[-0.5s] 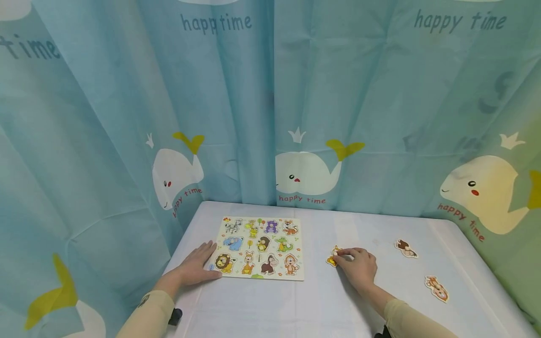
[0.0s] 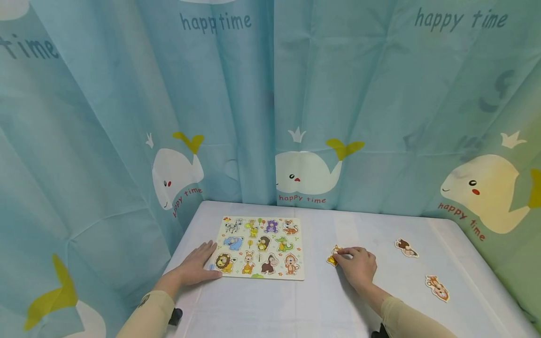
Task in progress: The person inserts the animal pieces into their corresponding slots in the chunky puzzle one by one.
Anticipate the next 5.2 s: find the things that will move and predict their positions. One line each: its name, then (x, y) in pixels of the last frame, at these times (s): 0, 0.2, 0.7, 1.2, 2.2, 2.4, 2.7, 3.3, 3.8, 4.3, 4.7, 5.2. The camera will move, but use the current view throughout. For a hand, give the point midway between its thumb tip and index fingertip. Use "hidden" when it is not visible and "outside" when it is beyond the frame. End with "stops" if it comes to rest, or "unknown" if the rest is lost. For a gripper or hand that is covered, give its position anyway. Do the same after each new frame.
yellow kangaroo puzzle piece: (333, 257) (332, 255) (305, 248) (275, 251) (248, 261) stops
right hand: (338, 258) (336, 255) (307, 248) (275, 251) (247, 260) (247, 262) (247, 263) (247, 264) (247, 263) (267, 246) (310, 232) (386, 235)

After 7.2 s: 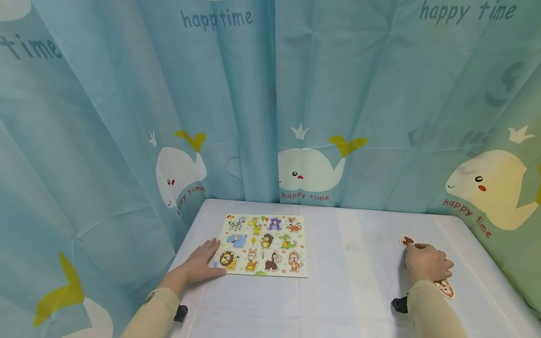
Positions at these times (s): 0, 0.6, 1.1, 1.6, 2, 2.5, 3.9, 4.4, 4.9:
dark brown gorilla puzzle piece: (409, 244) (410, 244) (409, 244) (409, 243) (408, 242) (395, 234) (333, 229) (316, 234) (304, 239)
right hand: (420, 249) (420, 249) (420, 249) (420, 250) (419, 249) (407, 240) (339, 230) (322, 233) (308, 238)

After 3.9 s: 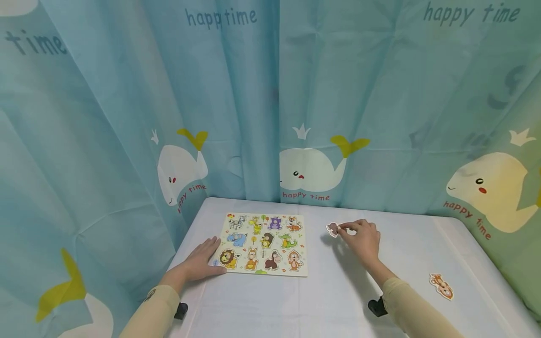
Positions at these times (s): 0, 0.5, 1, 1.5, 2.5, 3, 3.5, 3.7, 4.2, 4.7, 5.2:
dark brown gorilla puzzle piece: (334, 229) (317, 233) (305, 239) (295, 244) (277, 255) (274, 259) (272, 262) stops
right hand: (340, 230) (322, 233) (308, 238) (299, 242) (280, 251) (277, 256) (274, 259) stops

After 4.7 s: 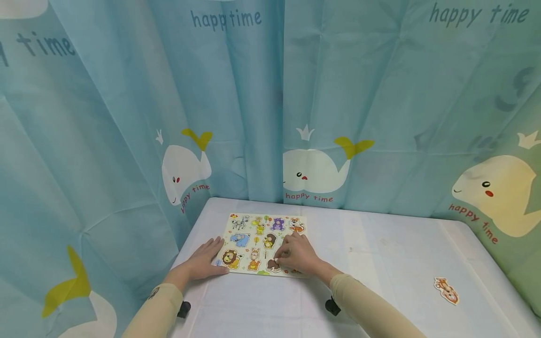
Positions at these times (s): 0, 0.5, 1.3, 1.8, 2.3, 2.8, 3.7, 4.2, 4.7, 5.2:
right hand: (277, 262) (276, 263) (275, 264) (275, 264) (290, 251) (337, 240) (435, 265) (445, 286) (448, 293) (444, 288)

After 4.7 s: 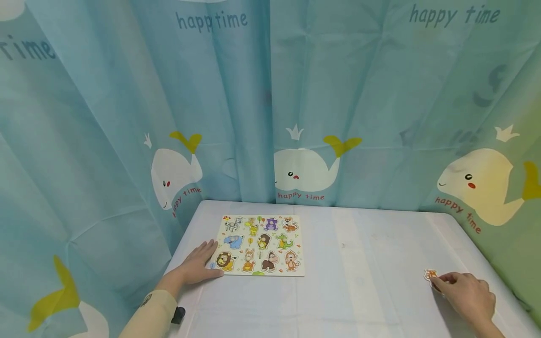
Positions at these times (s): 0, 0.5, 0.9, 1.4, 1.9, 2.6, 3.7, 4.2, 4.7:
orange monkey puzzle piece: (432, 278) (428, 274) (400, 261) (359, 251) (350, 249) (349, 250) (348, 250) (341, 242) (325, 241)
right hand: (437, 284) (433, 278) (404, 263) (363, 254) (353, 251) (352, 251) (354, 253) (343, 243) (327, 243)

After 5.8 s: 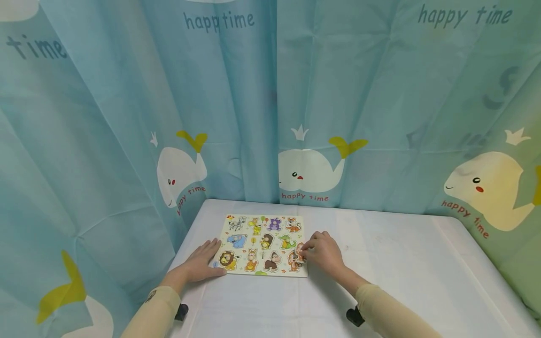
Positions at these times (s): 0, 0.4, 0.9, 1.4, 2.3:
right hand: (302, 255) (298, 259) (295, 262) stops

